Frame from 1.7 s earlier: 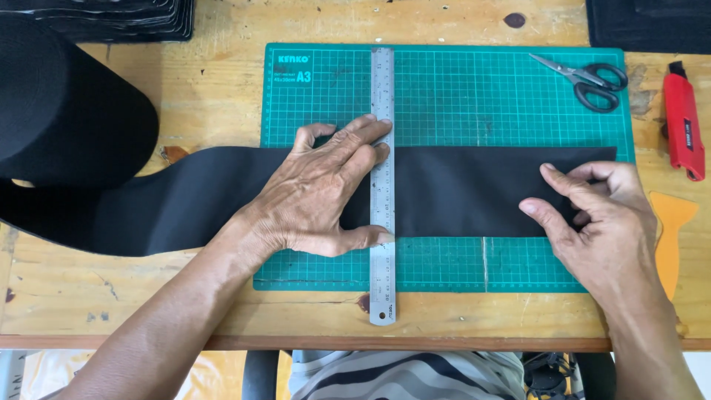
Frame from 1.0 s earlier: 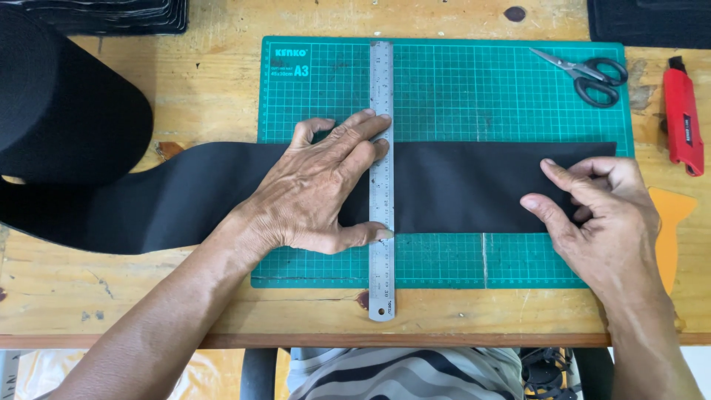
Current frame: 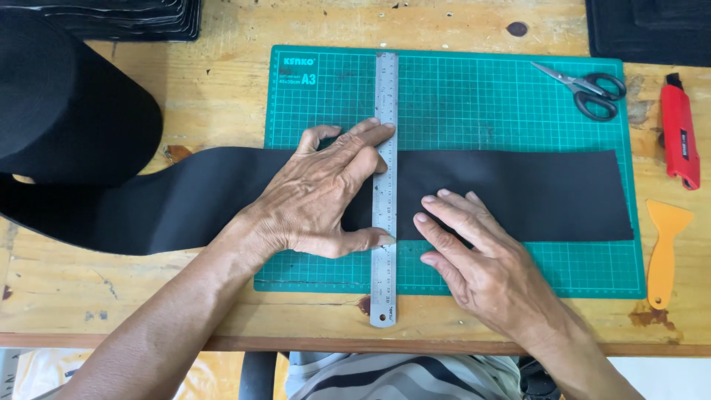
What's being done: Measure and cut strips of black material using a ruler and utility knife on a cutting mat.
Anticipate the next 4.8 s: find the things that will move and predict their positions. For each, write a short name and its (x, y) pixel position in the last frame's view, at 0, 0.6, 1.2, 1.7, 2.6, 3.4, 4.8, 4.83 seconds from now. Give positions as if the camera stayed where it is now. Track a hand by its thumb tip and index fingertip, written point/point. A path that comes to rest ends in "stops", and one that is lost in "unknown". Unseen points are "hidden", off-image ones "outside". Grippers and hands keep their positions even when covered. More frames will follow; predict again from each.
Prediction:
right hand: (423, 258)/(415, 220) (393, 328)/(412, 220) (387, 335)/(412, 222) (386, 337)/(411, 222) (388, 329)/(412, 218) stops

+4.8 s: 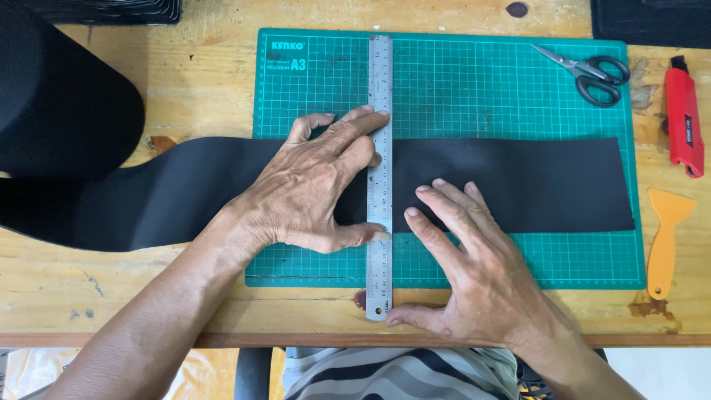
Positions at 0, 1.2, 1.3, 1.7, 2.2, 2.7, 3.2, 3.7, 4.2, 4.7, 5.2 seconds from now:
left hand: (376, 241)/(370, 166) (376, 241)/(371, 166) (376, 241)/(370, 166) (377, 241)/(371, 167) (378, 239)/(371, 168) (379, 239)/(370, 168) (377, 238)/(370, 167) (375, 237)/(370, 167) (375, 226)/(368, 172) stops
right hand: (383, 324)/(406, 213) (383, 326)/(405, 214) (382, 326)/(405, 213) (382, 322)/(405, 212) (384, 320)/(390, 231) stops

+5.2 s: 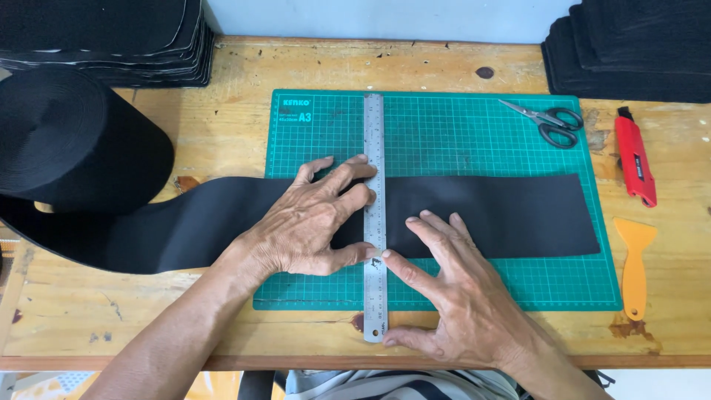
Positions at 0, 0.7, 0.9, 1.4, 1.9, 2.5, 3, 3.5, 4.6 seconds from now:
right hand: (381, 344)/(380, 256) (380, 343)/(381, 255) (380, 342)/(381, 256) (380, 342)/(382, 255) (380, 343)/(381, 255) (380, 341)/(381, 255) (380, 343)/(381, 255) (381, 341)/(381, 256) (384, 355)/(379, 270)

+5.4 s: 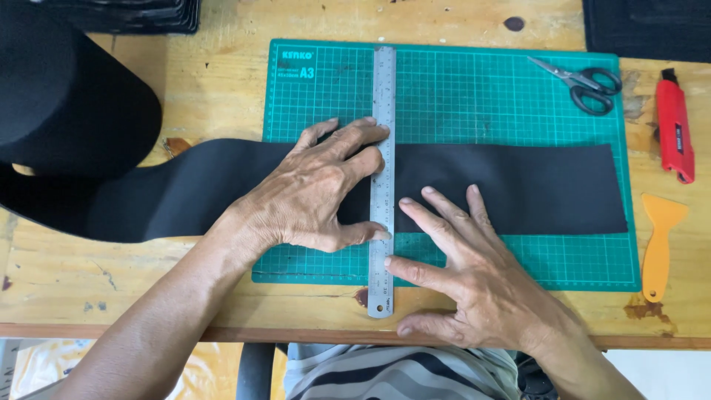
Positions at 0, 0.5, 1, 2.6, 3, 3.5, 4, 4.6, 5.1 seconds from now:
red utility knife: (673, 128) (673, 128) (673, 128) hidden (521, 196) (452, 190) (426, 202) (413, 207) (413, 228)
left hand: (379, 239)/(370, 180) (378, 237)/(377, 179) (379, 235)/(382, 175) (381, 233)/(378, 184) (384, 233)/(379, 184) (382, 230)/(384, 179) (377, 222)/(387, 177) stops
right hand: (397, 331)/(381, 270) (402, 333)/(387, 271) (514, 210)/(524, 174) unknown

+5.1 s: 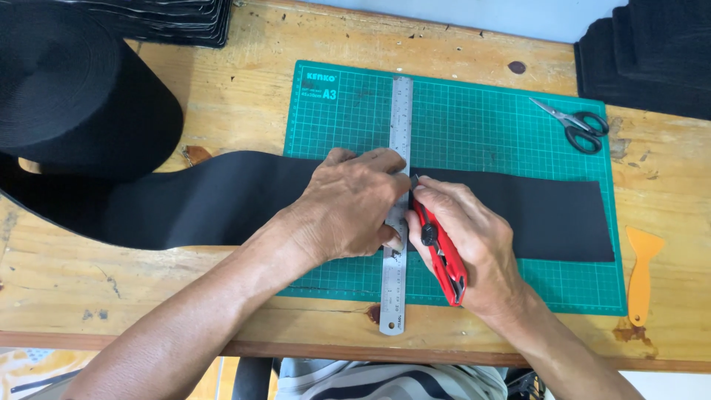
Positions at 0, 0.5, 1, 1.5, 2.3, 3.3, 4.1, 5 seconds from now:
red utility knife: (438, 246) (441, 284) (445, 316) (443, 340) (459, 215) (437, 230) (439, 295) (492, 252)
right hand: (409, 213)/(409, 194) (406, 248)/(414, 226) (404, 279)/(416, 254) (403, 294)/(414, 273) (418, 194)/(429, 167) (409, 202)/(415, 177) (406, 263)/(412, 238) (494, 228)/(477, 201)

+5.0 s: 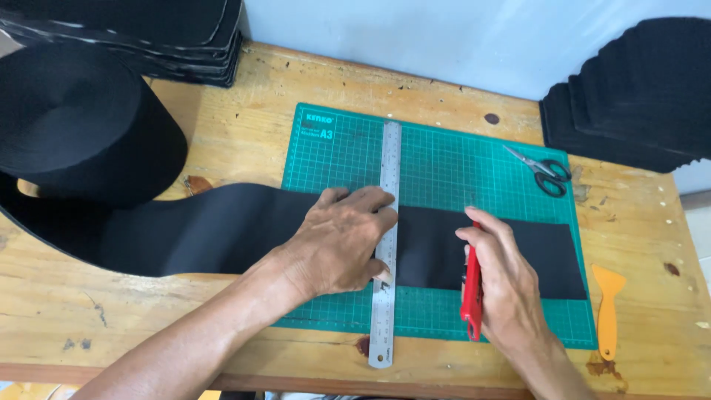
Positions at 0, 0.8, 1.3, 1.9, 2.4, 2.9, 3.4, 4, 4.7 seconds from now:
steel ruler: (387, 241) (385, 227) (384, 228) (369, 187) (374, 185) (379, 188) stops
red utility knife: (472, 283) (495, 277) (522, 257) (516, 185) (519, 175) stops
long black material strip: (227, 228) (218, 218) (229, 209) (202, 194) (209, 199) (207, 192) (163, 157) (221, 163) (275, 169)
black rectangular material piece: (494, 253) (478, 251) (506, 248) (512, 255) (521, 250) (520, 253) (511, 253) (480, 222) (456, 210)
left hand: (380, 276)/(386, 229) (381, 270)/(369, 204) (382, 264)/(367, 196) (355, 237)/(347, 180) (334, 216)/(352, 198) (364, 241)/(352, 158) (269, 66)/(266, 39) unknown
right hand: (474, 261)/(458, 236) (483, 236)/(485, 233) (527, 220)/(529, 211) (545, 204)/(545, 181) (469, 252)/(469, 211) (466, 260)/(470, 216) (523, 243)/(525, 210) (520, 228)/(512, 202) (502, 234)/(491, 200)

